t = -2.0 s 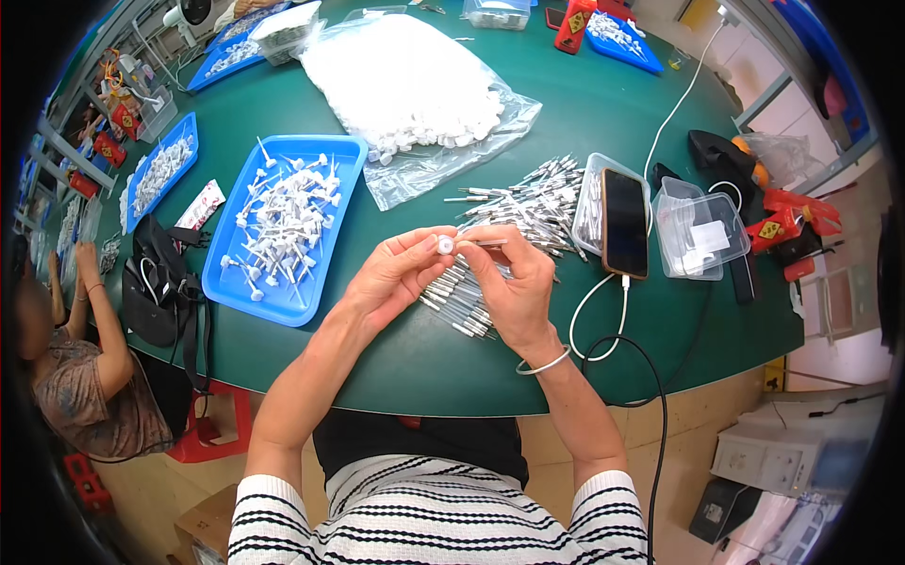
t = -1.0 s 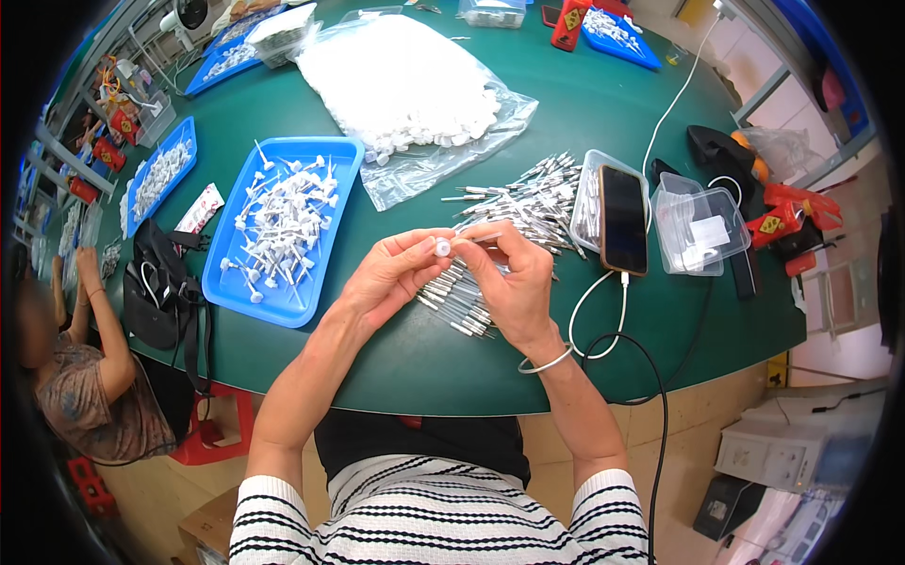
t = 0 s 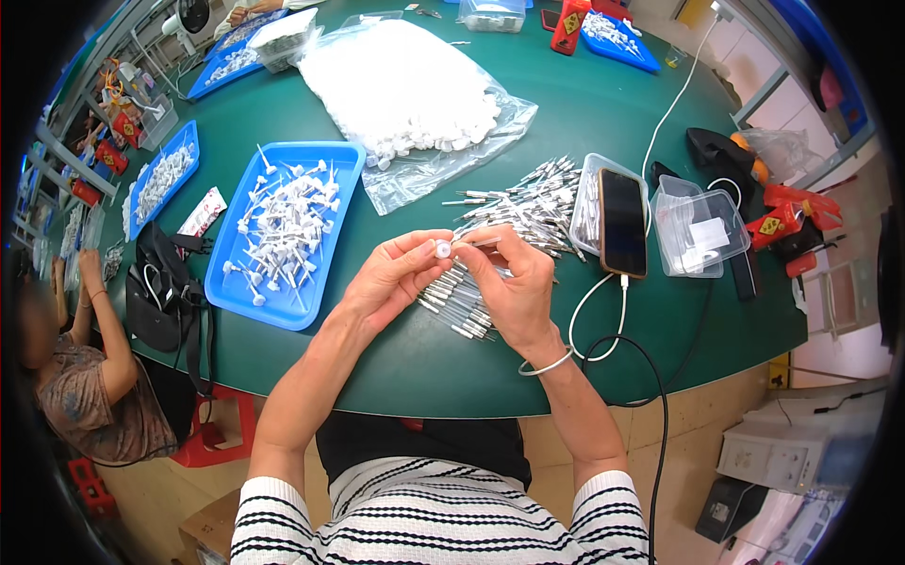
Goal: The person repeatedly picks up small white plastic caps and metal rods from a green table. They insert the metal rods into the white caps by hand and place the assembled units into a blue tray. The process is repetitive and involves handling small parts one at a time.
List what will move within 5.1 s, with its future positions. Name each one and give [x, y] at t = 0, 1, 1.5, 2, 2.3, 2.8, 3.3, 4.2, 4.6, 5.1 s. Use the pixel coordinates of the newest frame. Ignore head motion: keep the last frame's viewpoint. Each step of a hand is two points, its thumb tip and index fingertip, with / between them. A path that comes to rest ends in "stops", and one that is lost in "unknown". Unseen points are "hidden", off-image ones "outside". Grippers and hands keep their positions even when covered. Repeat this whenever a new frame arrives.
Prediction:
thin metal rod with white sleeve: [478, 244] [479, 247] [480, 247] [479, 246] [478, 246] [477, 248] [475, 247] [470, 253] [465, 257] [474, 250]

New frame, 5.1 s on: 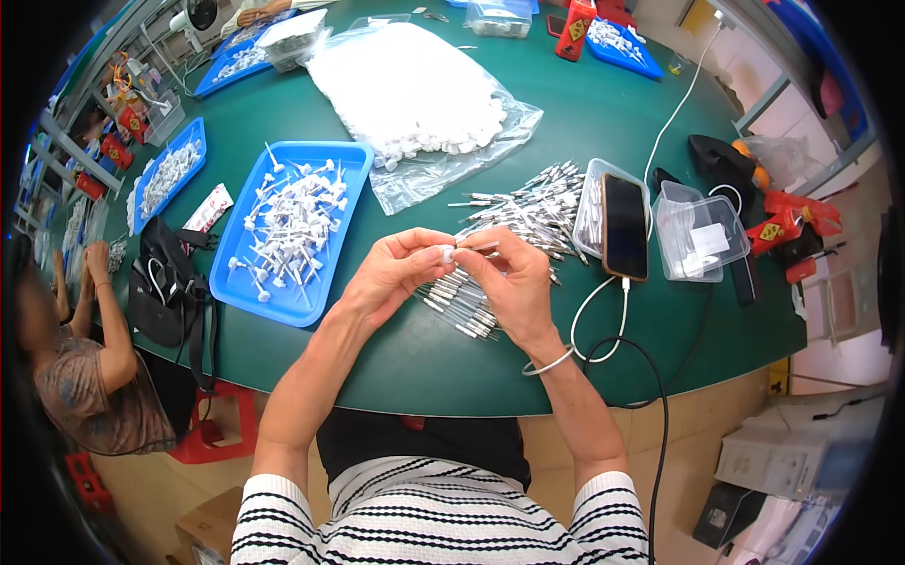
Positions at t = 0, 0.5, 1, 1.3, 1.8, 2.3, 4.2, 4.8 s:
thin metal rod with white sleeve: [479, 250] [477, 252] [476, 254] [470, 255] [471, 255] [467, 265] [479, 256] [476, 262]
left hand: [437, 249]/[448, 242] [440, 250]/[445, 231] [436, 252]/[442, 236] [439, 255]/[439, 238] [442, 263]/[439, 241] [443, 273]/[449, 253] [437, 252]/[437, 244] [432, 248]/[429, 249]
right hand: [458, 254]/[463, 251] [463, 256]/[465, 255] [459, 257]/[462, 257] [456, 257]/[459, 252] [465, 257]/[454, 258] [461, 270]/[448, 270] [459, 256]/[460, 242] [460, 260]/[461, 247]

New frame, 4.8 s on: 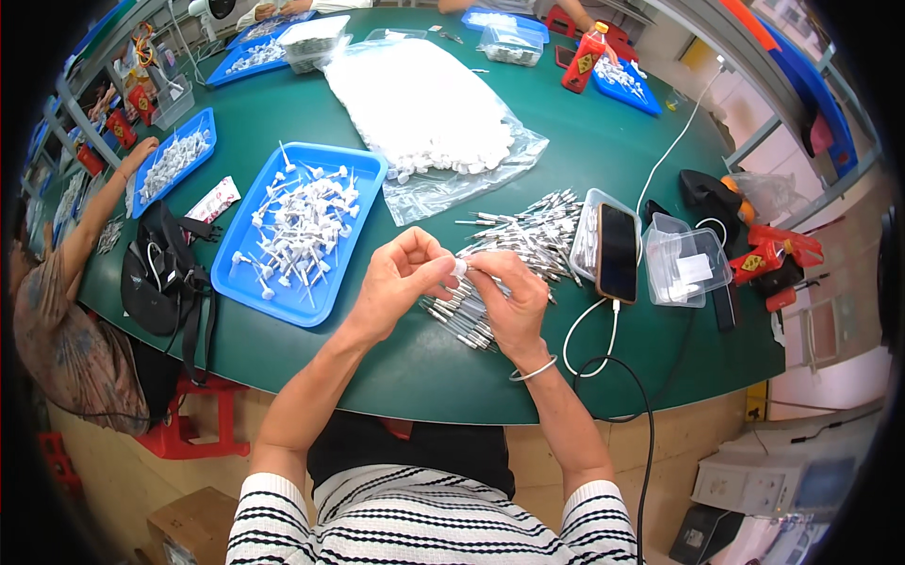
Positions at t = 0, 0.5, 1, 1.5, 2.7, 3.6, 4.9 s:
thin metal rod with white sleeve: [485, 275] [479, 275] [486, 276] [484, 278] [533, 225] [530, 229] [515, 235]
left hand: [447, 259]/[443, 260] [448, 269]/[441, 268] [450, 263]/[456, 264] [448, 259]/[451, 260] [455, 221]/[453, 218] [414, 167]/[418, 166] [424, 247]/[436, 235]
right hand: [469, 273]/[473, 261] [470, 271]/[476, 261] [470, 273]/[478, 262] [463, 276]/[471, 266] [528, 232]/[527, 220] [519, 231]/[512, 227] [528, 232]/[510, 225]

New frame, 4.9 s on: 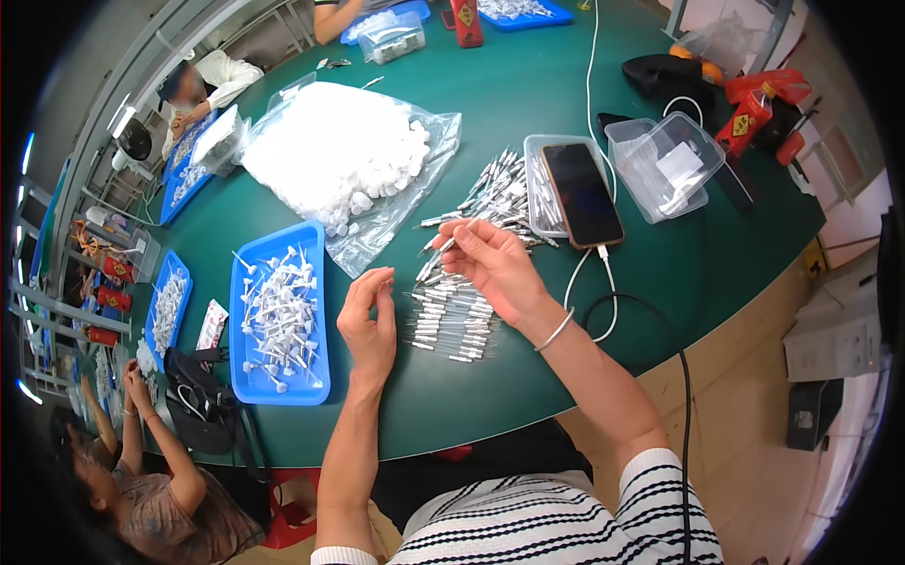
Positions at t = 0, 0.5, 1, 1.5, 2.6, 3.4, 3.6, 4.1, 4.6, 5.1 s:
thin metal rod with white sleeve: [454, 239] [438, 258] [429, 271] [425, 275] [426, 279] [428, 276] [423, 280] [420, 283] [420, 543] outside
small white plastic cap: hidden hidden hidden hidden [406, 289] [412, 305] [411, 312] [406, 313] [413, 310] [415, 305]
left hand: [386, 287]/[390, 272] [414, 296]/[417, 283] [404, 290]/[407, 283] [402, 291]/[402, 288] [397, 292]/[398, 293] [397, 290]/[410, 292] [400, 295]/[410, 302] [397, 296]/[405, 304] [403, 296]/[410, 302] [406, 298]/[416, 292]
right hand: [465, 230]/[446, 231] [441, 253]/[426, 252] [434, 265]/[420, 265] [429, 272]/[413, 269] [419, 288]/[408, 273] [419, 287]/[411, 277] [416, 293]/[409, 288] [416, 290]/[410, 284] [407, 555]/outside [465, 545]/outside

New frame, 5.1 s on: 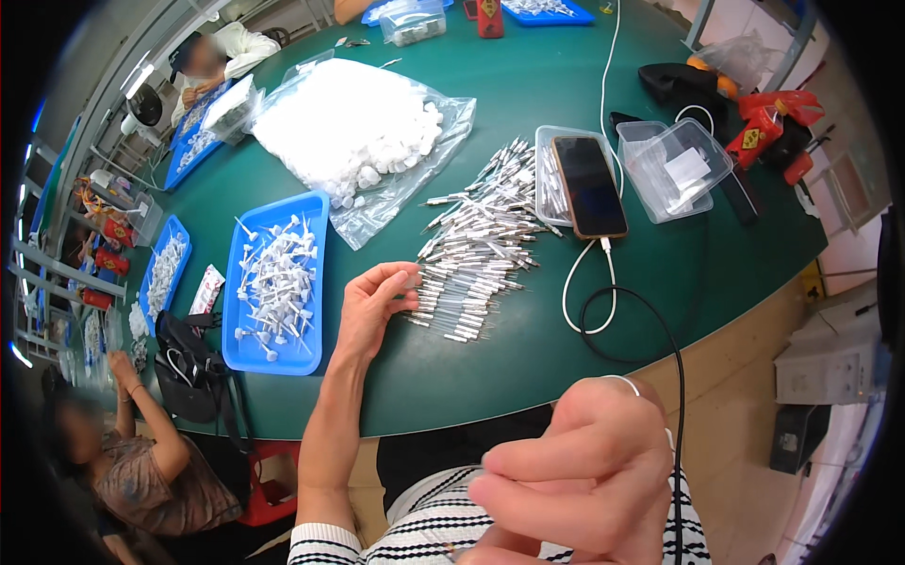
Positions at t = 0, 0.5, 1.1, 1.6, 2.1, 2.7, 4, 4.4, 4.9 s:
thin metal rod with white sleeve: [447, 549] [457, 251] [436, 246] [440, 247] [437, 252] [435, 254] stops
right hand: [450, 519]/[476, 545] [445, 266]/[439, 249] [428, 254]/[427, 250] [425, 258]/[428, 253] [424, 261]/[427, 256] [424, 265]/[426, 259] stops

